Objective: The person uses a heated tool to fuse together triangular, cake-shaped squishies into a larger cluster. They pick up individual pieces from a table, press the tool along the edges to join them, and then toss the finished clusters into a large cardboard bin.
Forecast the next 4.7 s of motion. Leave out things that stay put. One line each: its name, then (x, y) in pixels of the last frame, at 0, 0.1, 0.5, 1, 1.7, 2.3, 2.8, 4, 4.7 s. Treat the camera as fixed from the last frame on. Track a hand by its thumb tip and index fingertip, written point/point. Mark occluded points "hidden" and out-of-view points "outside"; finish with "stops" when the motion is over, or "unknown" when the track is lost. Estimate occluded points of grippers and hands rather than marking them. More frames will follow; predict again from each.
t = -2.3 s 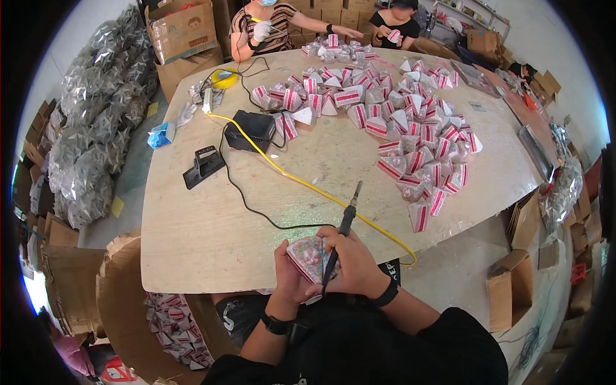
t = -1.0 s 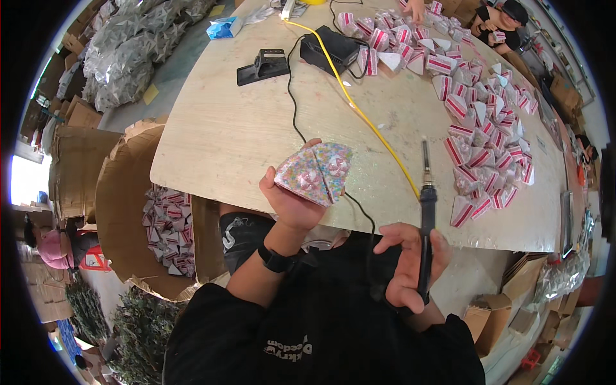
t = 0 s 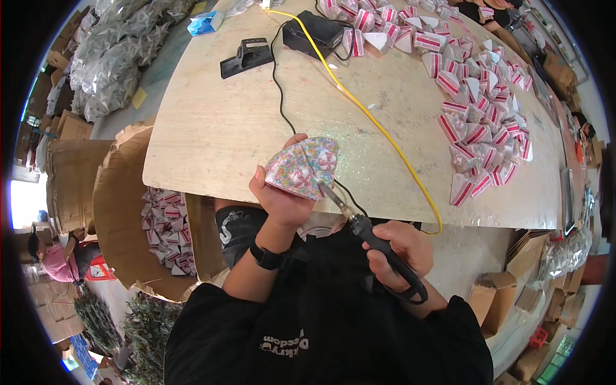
black soldering iron: (366, 231) (365, 234) (366, 230) (365, 231) (366, 227) (401, 208) (392, 222) (389, 219) (389, 214)
pair of cake-slice squishies: (304, 167) (306, 168) (310, 171) (306, 172) (301, 168) (298, 160) (313, 172) stops
left hand: (252, 163)/(303, 133) (253, 164)/(306, 135) (257, 169)/(310, 137) (260, 173)/(309, 139) (270, 182)/(306, 137) (245, 155)/(300, 129) (258, 167)/(316, 135) (267, 173)/(321, 140) (268, 172)/(321, 139)
right hand: (369, 256)/(379, 224) (365, 256)/(377, 231) (368, 249)/(378, 229) (370, 241)/(378, 226) (373, 240)/(377, 225) (397, 230)/(407, 205) (398, 233)/(403, 219) (385, 225)/(398, 214) (388, 223)/(399, 210)

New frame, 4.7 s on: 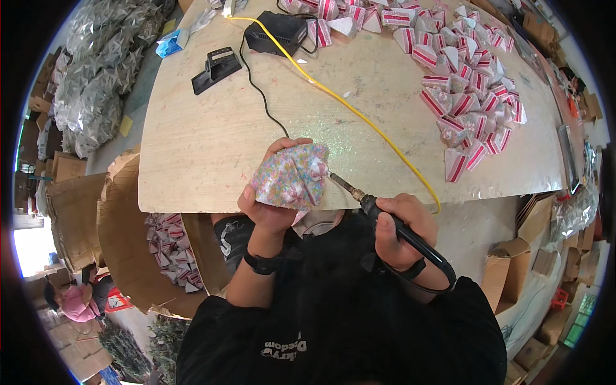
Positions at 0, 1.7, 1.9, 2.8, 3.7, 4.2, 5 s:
black soldering iron: (373, 207) (396, 145) (404, 149) (395, 147) (379, 151) (382, 149) (418, 145)
left hand: (243, 185)/(294, 140) (145, 252)/(146, 242) (131, 223)/(139, 207) (178, 171)/(193, 151) (185, 172)/(205, 149) (179, 140)/(206, 114) (314, 44)/(345, 33)
right hand: (373, 216)/(382, 201) (396, 167)/(396, 150) (400, 171)/(403, 154) (392, 172)/(392, 149) (377, 176)/(377, 156) (374, 174)/(374, 154) (404, 165)/(415, 150)

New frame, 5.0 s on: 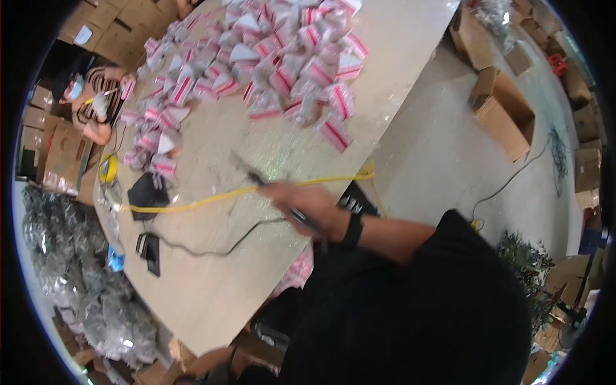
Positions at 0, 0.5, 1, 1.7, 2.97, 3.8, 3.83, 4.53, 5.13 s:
black soldering iron: (265, 185) (352, 114) (352, 116) (356, 131) (243, 218) (222, 234) (221, 234) (224, 238) (213, 232)
sprinkled cake-slice squishy: (304, 111) (297, 116) (299, 120) (271, 172) (232, 274) (226, 285) (227, 285) (233, 283) (208, 298)
sprinkled cake-slice squishy: (333, 133) (326, 134) (322, 137) (316, 154) (233, 257) (230, 276) (231, 276) (240, 265) (208, 279)
left hand: (128, 287)/(128, 251) (290, 129)/(284, 102) (296, 133)/(294, 110) (269, 169)/(277, 166) (220, 281)/(219, 263) (200, 296)/(204, 267) (200, 296)/(204, 267) (203, 296)/(218, 255) (194, 318)/(195, 277)
right hand: (276, 207)/(262, 197) (323, 150)/(335, 131) (327, 151)/(333, 125) (322, 168)/(334, 160) (254, 274)/(243, 250) (252, 302)/(227, 265) (252, 301)/(227, 264) (260, 305)/(237, 260) (256, 253)/(237, 204)

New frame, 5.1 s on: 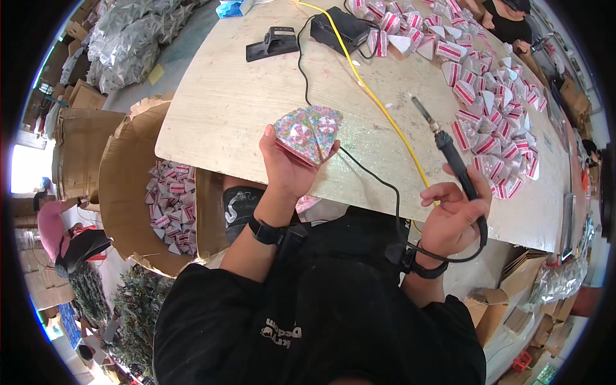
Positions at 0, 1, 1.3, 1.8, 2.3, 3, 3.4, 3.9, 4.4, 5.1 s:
black soldering iron: (448, 148) (365, 196) (364, 195) (364, 198) (378, 199) (389, 202) (386, 199) (384, 202) (395, 192) (393, 199)
sprinkled cake-slice squishy: (296, 134) (302, 146) (302, 147) (296, 147) (297, 146) (298, 153) (298, 153) (296, 158) (304, 147) (290, 148)
sprinkled cake-slice squishy: (325, 129) (331, 136) (330, 136) (325, 135) (329, 140) (335, 147) (335, 145) (327, 143) (338, 136) (326, 140)
left hand: (264, 123)/(309, 110) (275, 140)/(309, 114) (279, 142)/(308, 114) (289, 155)/(304, 114) (272, 142)/(307, 115) (263, 150)/(311, 116) (277, 158)/(310, 118) (289, 176)/(307, 123) (287, 158)/(314, 113) (249, 139)/(303, 112)
right hand: (481, 206)/(470, 166) (370, 208)/(379, 196) (371, 208)/(378, 195) (368, 206)/(377, 196) (380, 211)/(389, 203) (396, 205)/(401, 207) (395, 202)/(400, 204) (392, 201)/(397, 206) (412, 199)/(409, 196) (408, 209)/(408, 200)

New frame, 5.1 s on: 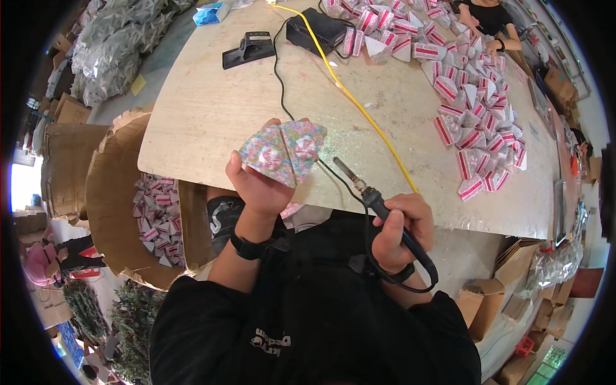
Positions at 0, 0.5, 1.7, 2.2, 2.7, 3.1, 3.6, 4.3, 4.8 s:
black soldering iron: (375, 202) (426, 168) (495, 264) (484, 191) (449, 158) (400, 135) (392, 149) (389, 155) (373, 151)
sprinkled cake-slice squishy: (269, 155) (102, 200) hidden hidden hidden hidden hidden hidden hidden
sprinkled cake-slice squishy: (304, 144) (109, 206) hidden hidden hidden hidden hidden hidden hidden
pink-striped cake-slice squishy: hidden hidden hidden hidden (324, 121) (288, 144) (319, 144) (341, 137) (318, 138)
pink-striped cake-slice squishy: hidden hidden (442, 138) (426, 130) (368, 144) (340, 154) (349, 180) (342, 170) (339, 165)
left hand: (227, 148)/(280, 117) (109, 199)/(99, 188) (429, 147)/(445, 130) (421, 144)/(421, 121) (307, 120)/(344, 135) (268, 152)/(314, 143) (310, 142)/(340, 148) (350, 152)/(350, 151) (334, 151)/(327, 150)
right hand: (392, 211)/(392, 202) (423, 193)/(428, 175) (476, 261)/(489, 259) (456, 199)/(470, 193) (440, 182)/(428, 177) (328, 182)/(368, 156) (345, 201)/(365, 176) (356, 156)/(368, 153) (340, 165)/(348, 162)

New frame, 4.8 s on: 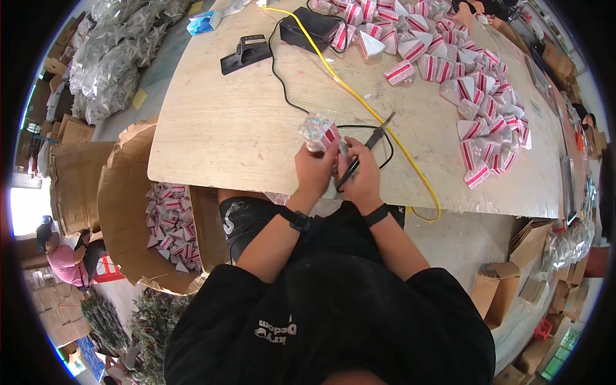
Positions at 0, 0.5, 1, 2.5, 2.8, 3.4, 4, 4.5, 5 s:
black soldering iron: (373, 141) (367, 137) (364, 136) (410, 139) (404, 135) (407, 138) (402, 140) (400, 141) (396, 140)
pink-striped cake-slice squishy: (320, 133) (288, 125) (311, 136) (321, 134) (314, 137) (324, 155) (315, 156) stops
pink-striped cake-slice squishy: (342, 157) (328, 177) (337, 162) (361, 137) (357, 139) (361, 149) (354, 153) stops
left hand: (336, 144)/(329, 143) (299, 126)/(311, 134) (324, 141)/(332, 145) (336, 164)/(329, 143) (322, 160)/(313, 140) (309, 156)/(320, 125) (277, 144)/(321, 126) (276, 143)/(315, 128) (278, 142)/(327, 125)
right hand: (343, 157)/(351, 153) (325, 171)/(338, 158) (332, 154)/(341, 150) (344, 157)/(383, 145) (340, 163)/(380, 146) (348, 165)/(383, 149) (340, 166)/(377, 152) (342, 166)/(377, 152) (340, 161)/(372, 149)

